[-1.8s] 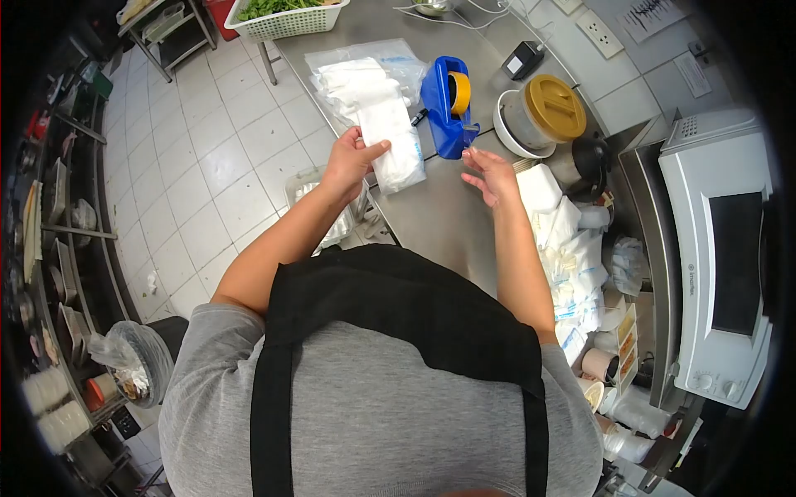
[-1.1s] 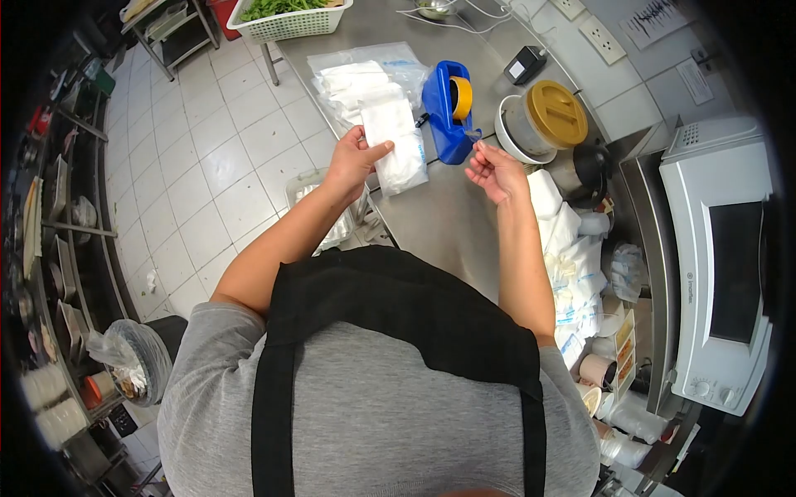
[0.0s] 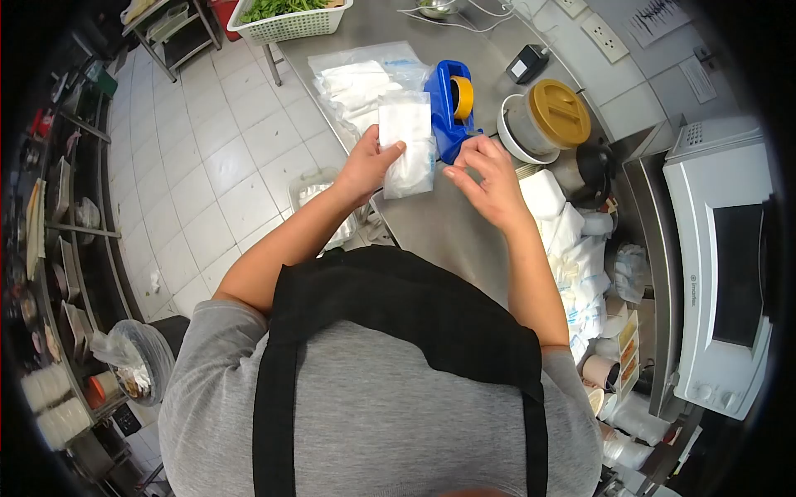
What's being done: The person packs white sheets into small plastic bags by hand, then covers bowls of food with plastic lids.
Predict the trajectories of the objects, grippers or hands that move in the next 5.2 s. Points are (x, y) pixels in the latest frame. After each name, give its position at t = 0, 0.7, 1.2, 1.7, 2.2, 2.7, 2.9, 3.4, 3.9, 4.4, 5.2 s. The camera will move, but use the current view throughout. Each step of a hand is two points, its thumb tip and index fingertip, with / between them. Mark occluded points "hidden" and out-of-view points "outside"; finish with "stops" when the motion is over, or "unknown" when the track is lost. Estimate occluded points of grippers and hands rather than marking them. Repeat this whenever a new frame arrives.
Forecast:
clear plastic bag with white sheets: (407, 144) (431, 158) (477, 218) (554, 232) (561, 234) stops
clear plastic bag with white sheets: hidden hidden hidden hidden hidden (353, 76) (352, 74) (354, 71) (422, 89) (442, 145) (431, 221)
left hand: (405, 143)/(402, 128) (429, 159)/(428, 143) (479, 192)/(492, 186) (494, 227)/(510, 193) (408, 119)/(409, 101) (316, 64)/(310, 59) (313, 58)/(312, 54) (304, 54)/(307, 49) (413, 141)/(418, 139) (390, 125)/(390, 60) (376, 212)/(386, 210)
right hand: (449, 173)/(464, 172) (465, 179)/(475, 172) (501, 231)/(504, 217) (557, 250)/(570, 242) (556, 228)/(573, 223) (506, 239)/(513, 227) (481, 244)/(487, 235) (480, 243)/(487, 235) (404, 202)/(444, 174) (464, 180)/(455, 170) (465, 282)/(463, 266)

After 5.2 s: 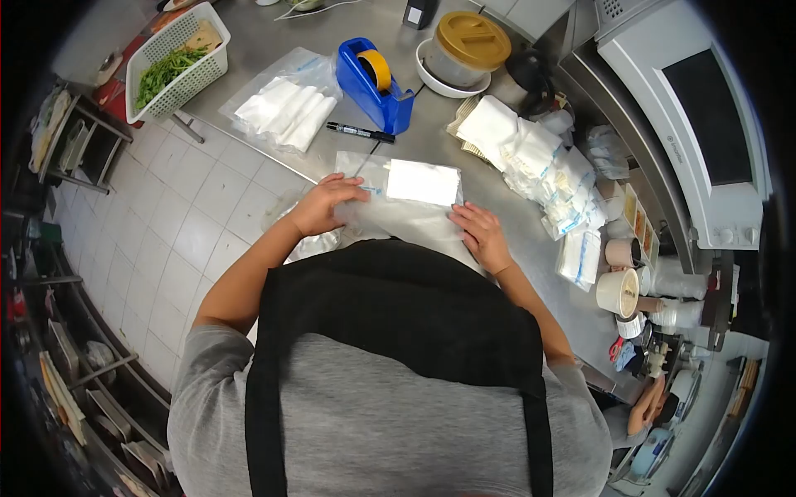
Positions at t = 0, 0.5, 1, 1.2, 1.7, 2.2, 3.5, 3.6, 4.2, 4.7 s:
clear plastic bag with white sheets: (404, 195) (407, 179) (406, 178) (406, 182) (434, 193) (447, 201) (440, 178) (439, 176) (439, 171) (410, 164)
left hand: (351, 214)/(360, 207) (356, 169)/(347, 174) (374, 164)/(389, 152) (374, 175)/(388, 168) (408, 206)/(402, 192) (426, 238)/(437, 230) (440, 203)/(431, 206) (437, 196)/(428, 199) (432, 189)/(420, 186) (410, 175)/(399, 155)
right hand: (463, 234)/(454, 221) (461, 181)/(460, 189) (458, 179)/(464, 187) (462, 178)/(466, 183) (444, 215)/(439, 203) (472, 226)/(463, 218) (457, 200)/(462, 203) (457, 194)/(464, 201) (447, 177)/(451, 177) (432, 162)/(430, 162)

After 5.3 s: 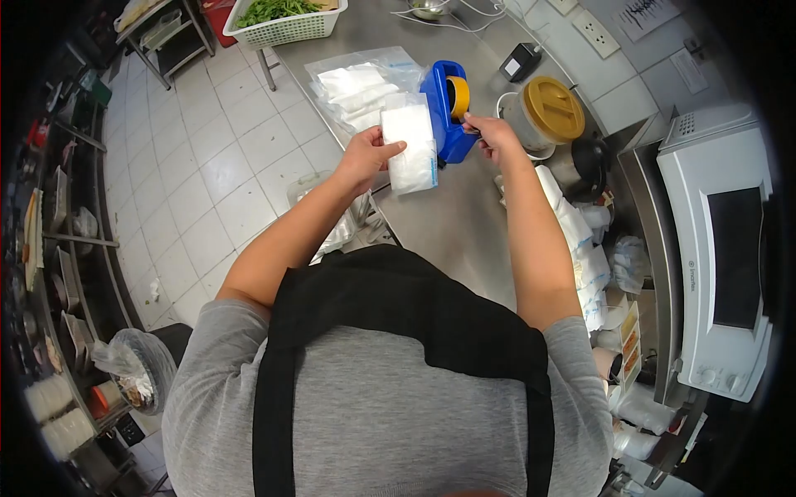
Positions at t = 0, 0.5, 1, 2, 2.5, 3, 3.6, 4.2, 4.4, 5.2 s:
clear plastic bag with white sheets: (409, 145) (407, 147) (404, 140) (433, 152) (430, 149) (455, 193) (590, 255) (562, 233) stops
clear plastic bag with white sheets: hidden hidden hidden hidden hidden hidden hidden (360, 74) (352, 78) (405, 125)
left hand: (404, 144)/(402, 134) (401, 142)/(399, 136) (399, 135)/(400, 129) (428, 159)/(429, 148) (430, 150)/(432, 139) (456, 190)/(464, 170) (460, 192)/(471, 159) (335, 76)/(334, 61) (320, 66)/(315, 54) (407, 188)/(426, 179)
right hand: (466, 115)/(466, 127) (478, 155)/(475, 161) (470, 171)/(473, 173) (449, 174)/(474, 164) (449, 166)/(457, 156) (490, 215)/(484, 204) (590, 256)/(601, 253) (594, 242)/(601, 232) (570, 237)/(577, 226) (420, 139)/(415, 135)

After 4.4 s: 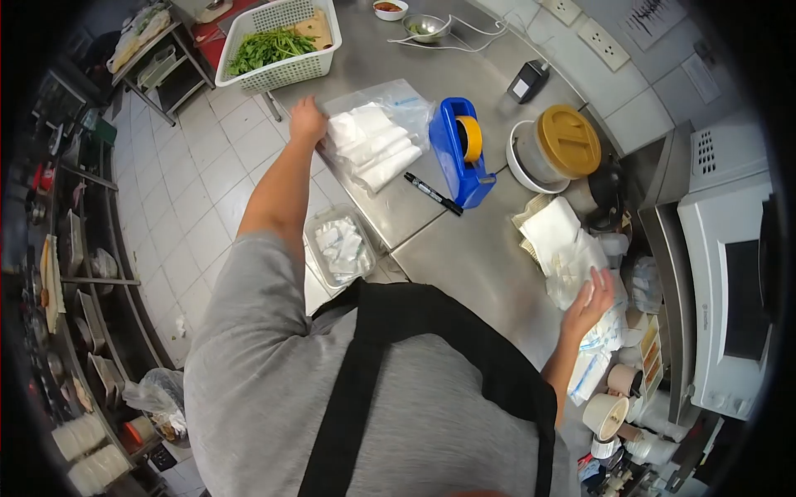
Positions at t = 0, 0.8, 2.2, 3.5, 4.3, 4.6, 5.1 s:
clear plastic bag with white sheets: (357, 122) (418, 180) (466, 276) (480, 275) (464, 272) (490, 288) (498, 290)
left hand: (322, 112)/(315, 99) (426, 250)/(444, 242) (396, 267)/(400, 267) (470, 264)/(478, 257) (453, 267)/(448, 264) (475, 287)/(472, 285) (481, 318)/(489, 312)
right hand: (588, 282)/(595, 269) (434, 194)/(429, 187) (510, 309)/(512, 313) (510, 272)/(515, 279) (511, 291)/(526, 276) (496, 308)/(506, 290) (490, 337)/(503, 326)

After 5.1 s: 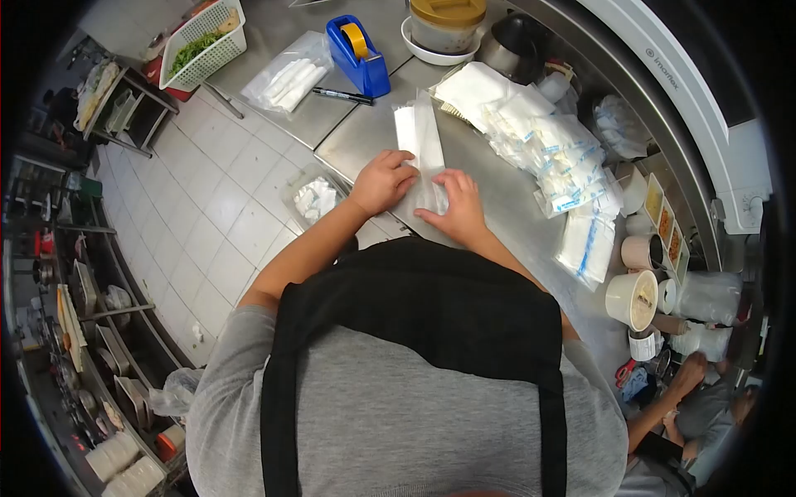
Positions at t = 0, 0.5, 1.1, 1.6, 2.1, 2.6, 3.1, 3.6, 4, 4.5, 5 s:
left hand: (411, 181)/(416, 171) (412, 188)/(413, 175) (411, 191)/(409, 173) (410, 189)/(412, 161) (406, 178)/(402, 162) (407, 196)/(403, 163) (402, 204)/(409, 177) (405, 217)/(413, 180) (407, 179)/(398, 171) (406, 176)/(396, 171) (406, 160)/(393, 163)
right hand: (430, 201)/(436, 182) (424, 184)/(433, 173) (417, 191)/(422, 187) (419, 189)/(417, 181) (441, 188)/(431, 184) (403, 109)/(397, 102) (446, 196)/(441, 174) (446, 189)/(446, 181) (433, 177)/(439, 161) (429, 129)/(430, 114) (425, 170)/(437, 161)

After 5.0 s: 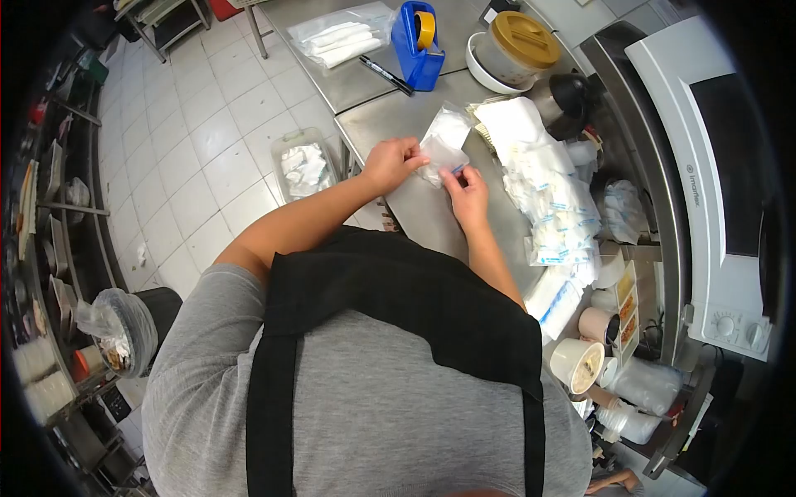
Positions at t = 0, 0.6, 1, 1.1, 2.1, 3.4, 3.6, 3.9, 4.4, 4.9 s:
clear plastic bag with white sheets: (445, 144) (442, 142) (422, 130) (415, 130) (351, 112) (439, 133) (457, 152) (488, 162) (524, 179) (497, 209)
left hand: (426, 162)/(412, 159) (425, 150)/(412, 144) (422, 125)/(420, 115) (416, 124)/(412, 114) (343, 107)/(345, 105) (429, 127)/(433, 124) (453, 145)/(459, 141) (483, 154)/(488, 149) (520, 171)/(522, 169) (481, 205)/(490, 178)
right hand: (438, 178)/(452, 174) (441, 148)/(454, 149) (431, 135)/(436, 135) (432, 129)/(434, 134) (441, 48)/(438, 52) (453, 156)/(475, 157) (460, 171)/(481, 172) (529, 185)/(541, 179) (528, 207)/(539, 202) (520, 228)/(523, 218)

